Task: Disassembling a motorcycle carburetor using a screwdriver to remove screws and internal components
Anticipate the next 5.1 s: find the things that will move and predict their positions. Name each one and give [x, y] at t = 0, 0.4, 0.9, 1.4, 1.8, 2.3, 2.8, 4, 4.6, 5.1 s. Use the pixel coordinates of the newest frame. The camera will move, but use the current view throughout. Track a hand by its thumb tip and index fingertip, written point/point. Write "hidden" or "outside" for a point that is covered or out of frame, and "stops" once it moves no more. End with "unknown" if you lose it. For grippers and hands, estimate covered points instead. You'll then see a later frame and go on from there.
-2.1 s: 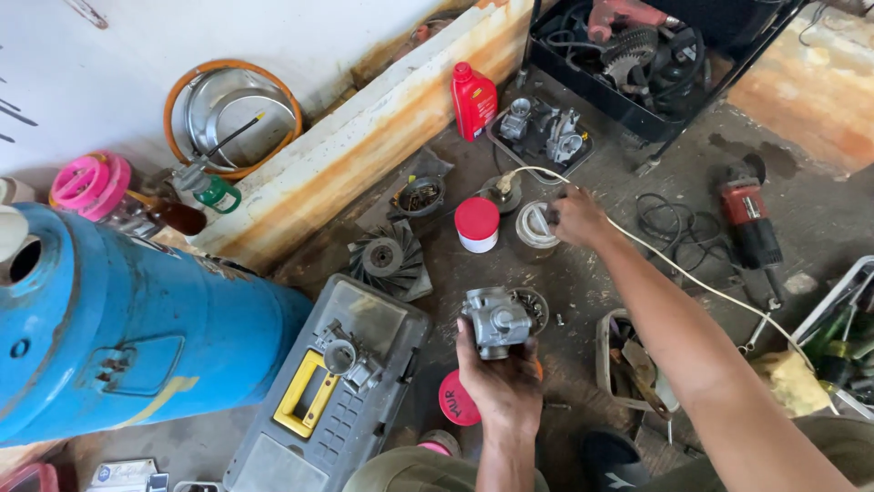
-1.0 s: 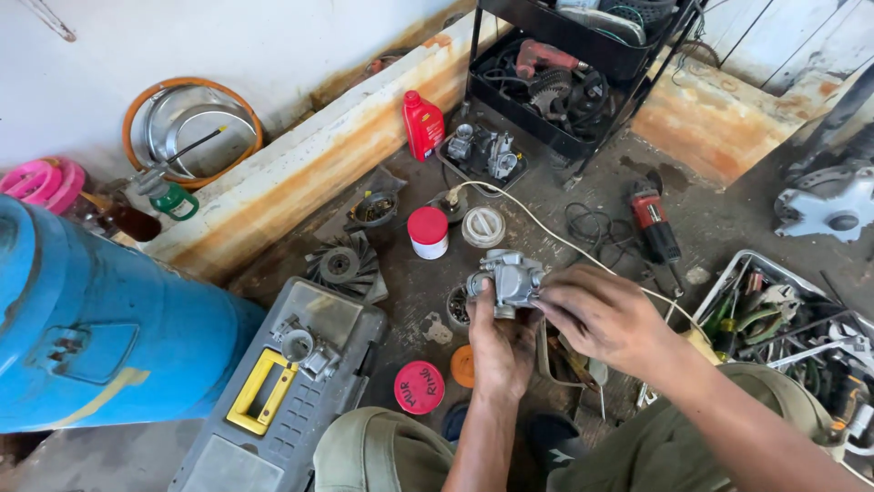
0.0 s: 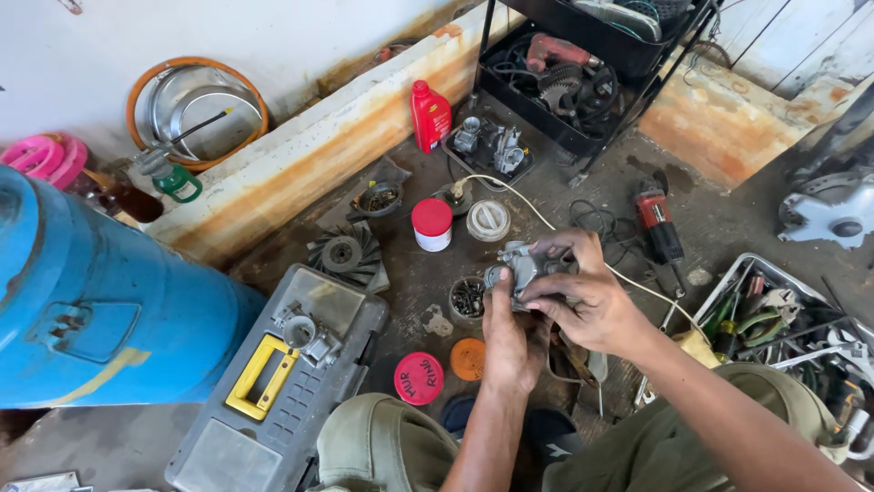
silver metal carburetor: [522, 272] [531, 268] [525, 276] [509, 290] [524, 291] [547, 296] [548, 302] [552, 301] [551, 300] [545, 301]
green and black screwdriver: hidden hidden hidden hidden hidden [662, 290] [718, 240] [637, 298] [622, 276] [623, 276]
left hand: [503, 270]/[509, 281] [498, 263]/[510, 270] [481, 269]/[514, 271] [469, 277]/[496, 282] [487, 276]/[509, 283] [507, 277]/[533, 287] [509, 286]/[537, 295] [524, 283]/[557, 296] [522, 286]/[550, 303] [519, 289]/[545, 302]
right hand: [526, 299]/[517, 294] [520, 295]/[509, 285] [530, 308]/[512, 293] [622, 351]/[628, 353] [594, 371]/[599, 381] [652, 310]/[653, 312] [652, 283]/[629, 277] [561, 310]/[564, 297] [567, 301]/[571, 300] [564, 314]/[565, 312]

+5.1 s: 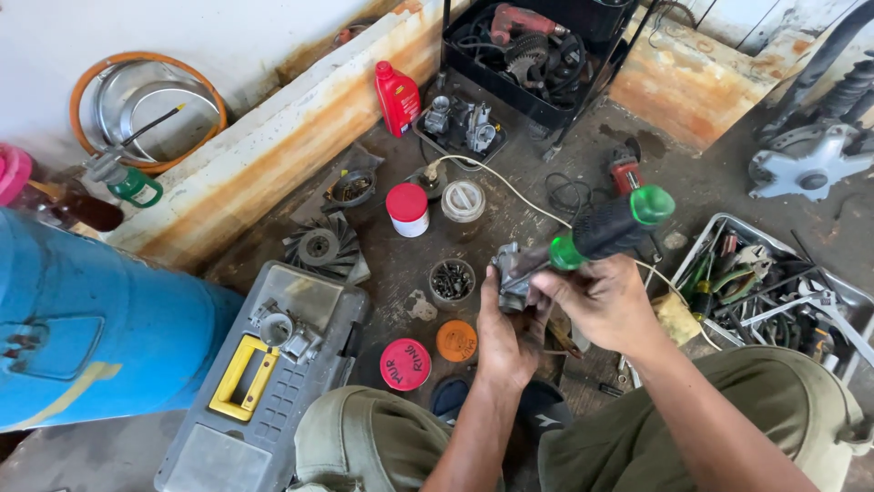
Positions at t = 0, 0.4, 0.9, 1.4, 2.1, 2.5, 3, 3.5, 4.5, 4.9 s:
green and black screwdriver: [583, 242] [575, 250] [703, 266] [683, 256] [591, 256] [585, 236] [581, 226] [572, 219] [590, 228] [585, 226]
left hand: [489, 265]/[515, 275] [489, 263]/[513, 277] [487, 278]/[497, 259] [470, 286]/[502, 274] [467, 278]/[502, 273] [476, 277]/[510, 278] [472, 276]/[506, 278] [478, 278]/[508, 280] [476, 277]/[505, 281] [471, 276]/[500, 279]
right hand: [529, 283]/[530, 281] [531, 279]/[533, 285] [620, 274]/[619, 255] [603, 258]/[595, 256] [560, 263]/[554, 270] [552, 254]/[557, 260] [557, 247]/[556, 255] [553, 246]/[558, 229] [571, 243]/[587, 220] [577, 242]/[574, 236]

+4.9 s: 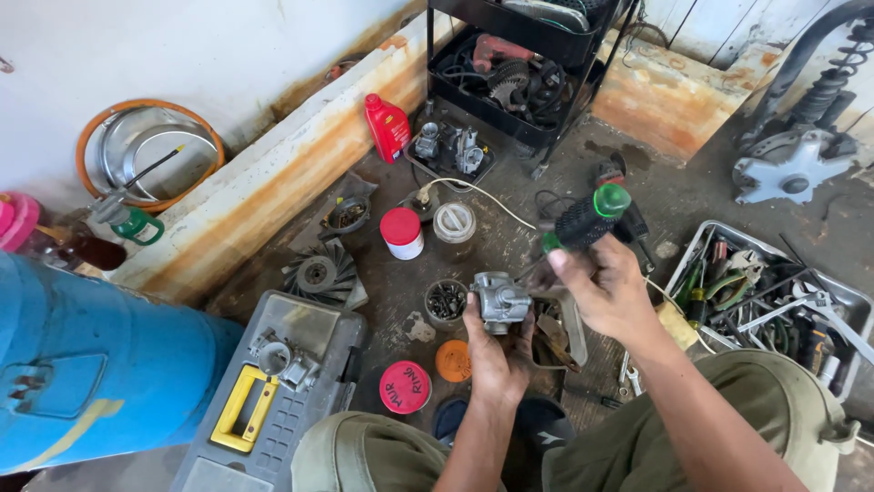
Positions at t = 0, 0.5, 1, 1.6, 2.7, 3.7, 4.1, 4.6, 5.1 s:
silver metal carburetor: [500, 301] [496, 298] [523, 307] [513, 302] [524, 294] [540, 309] [506, 277] [519, 283] [516, 277]
green and black screwdriver: [564, 236] [581, 243] [611, 267] [623, 277] [628, 295] [630, 316] [640, 288] [623, 289] [641, 289]
left hand: [462, 290]/[492, 292] [464, 288]/[480, 290] [488, 298]/[515, 295] [485, 302]/[498, 294] [489, 281]/[496, 288] [512, 274]/[520, 294] [480, 273]/[456, 283] [482, 269]/[478, 283] [480, 273]/[474, 287]
right hand: [557, 252]/[554, 247] [557, 249]/[556, 256] [563, 269]/[552, 237] [580, 262]/[578, 258] [578, 284]/[570, 270] [573, 322]/[559, 328] [599, 275]/[590, 267] [598, 313]/[587, 291] [620, 270]/[615, 300]

